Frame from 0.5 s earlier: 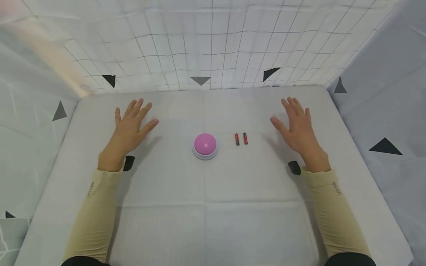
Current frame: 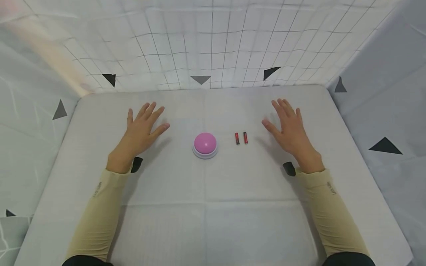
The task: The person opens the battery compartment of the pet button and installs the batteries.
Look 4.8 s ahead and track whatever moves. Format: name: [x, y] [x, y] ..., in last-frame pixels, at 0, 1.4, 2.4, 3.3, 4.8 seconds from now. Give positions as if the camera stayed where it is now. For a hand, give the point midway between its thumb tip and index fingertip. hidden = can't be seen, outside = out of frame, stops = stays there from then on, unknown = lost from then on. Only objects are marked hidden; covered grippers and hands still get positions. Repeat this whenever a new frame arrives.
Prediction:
right hand: [272, 112] [249, 122] [230, 132] [216, 145] [217, 143]

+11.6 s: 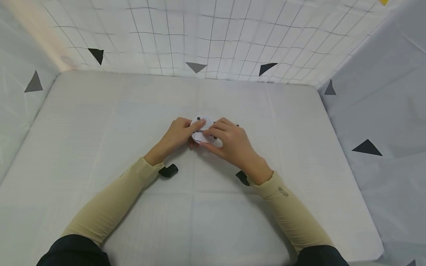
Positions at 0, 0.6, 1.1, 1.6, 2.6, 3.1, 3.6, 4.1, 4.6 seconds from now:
white battery cover: [201, 137] [210, 134] [221, 128] [235, 122] [250, 121] [251, 121] [249, 124] stops
right hand: [207, 139] [214, 136] [224, 129] [238, 123] [254, 122] [251, 121] [243, 126] [240, 132] [243, 133]

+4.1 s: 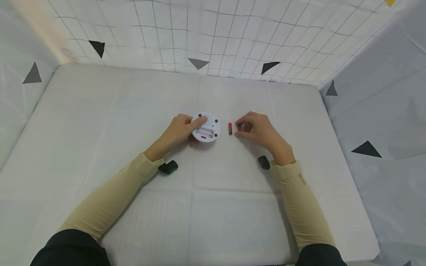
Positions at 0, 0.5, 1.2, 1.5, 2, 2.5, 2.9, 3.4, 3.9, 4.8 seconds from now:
red and black battery: [239, 129] [239, 129] [239, 120] [236, 121] [228, 125] [219, 127] [214, 132] [212, 133] [207, 132] [205, 131]
right hand: [241, 130] [244, 132] [244, 121] [239, 122] [232, 126] [224, 129] [220, 133] [220, 134] [214, 135] [216, 124]

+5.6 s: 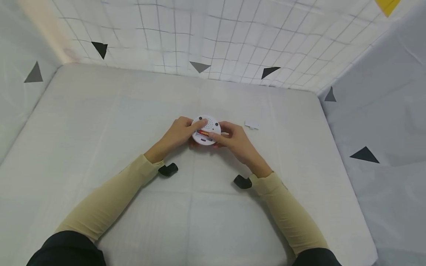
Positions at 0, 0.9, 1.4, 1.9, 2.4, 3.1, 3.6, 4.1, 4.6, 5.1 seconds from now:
right hand: [214, 131] [213, 132] [215, 133] [221, 128] [229, 124] [233, 129] [233, 131] [234, 133] [233, 134] [232, 131]

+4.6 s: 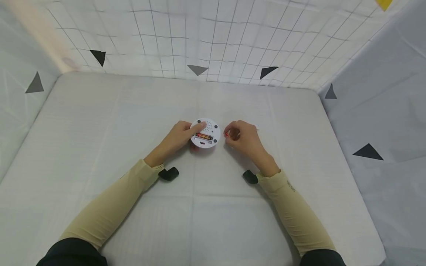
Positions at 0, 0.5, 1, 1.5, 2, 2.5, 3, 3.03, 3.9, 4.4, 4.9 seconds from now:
red and black battery: [227, 134] [228, 132] [227, 129] [224, 128] [214, 131] [204, 137] [204, 137] [204, 137] [203, 138] [204, 141] [204, 142]
right hand: [232, 136] [231, 132] [232, 125] [228, 126] [221, 133] [210, 137] [208, 138] [208, 138] [206, 140] [204, 142] [203, 144]

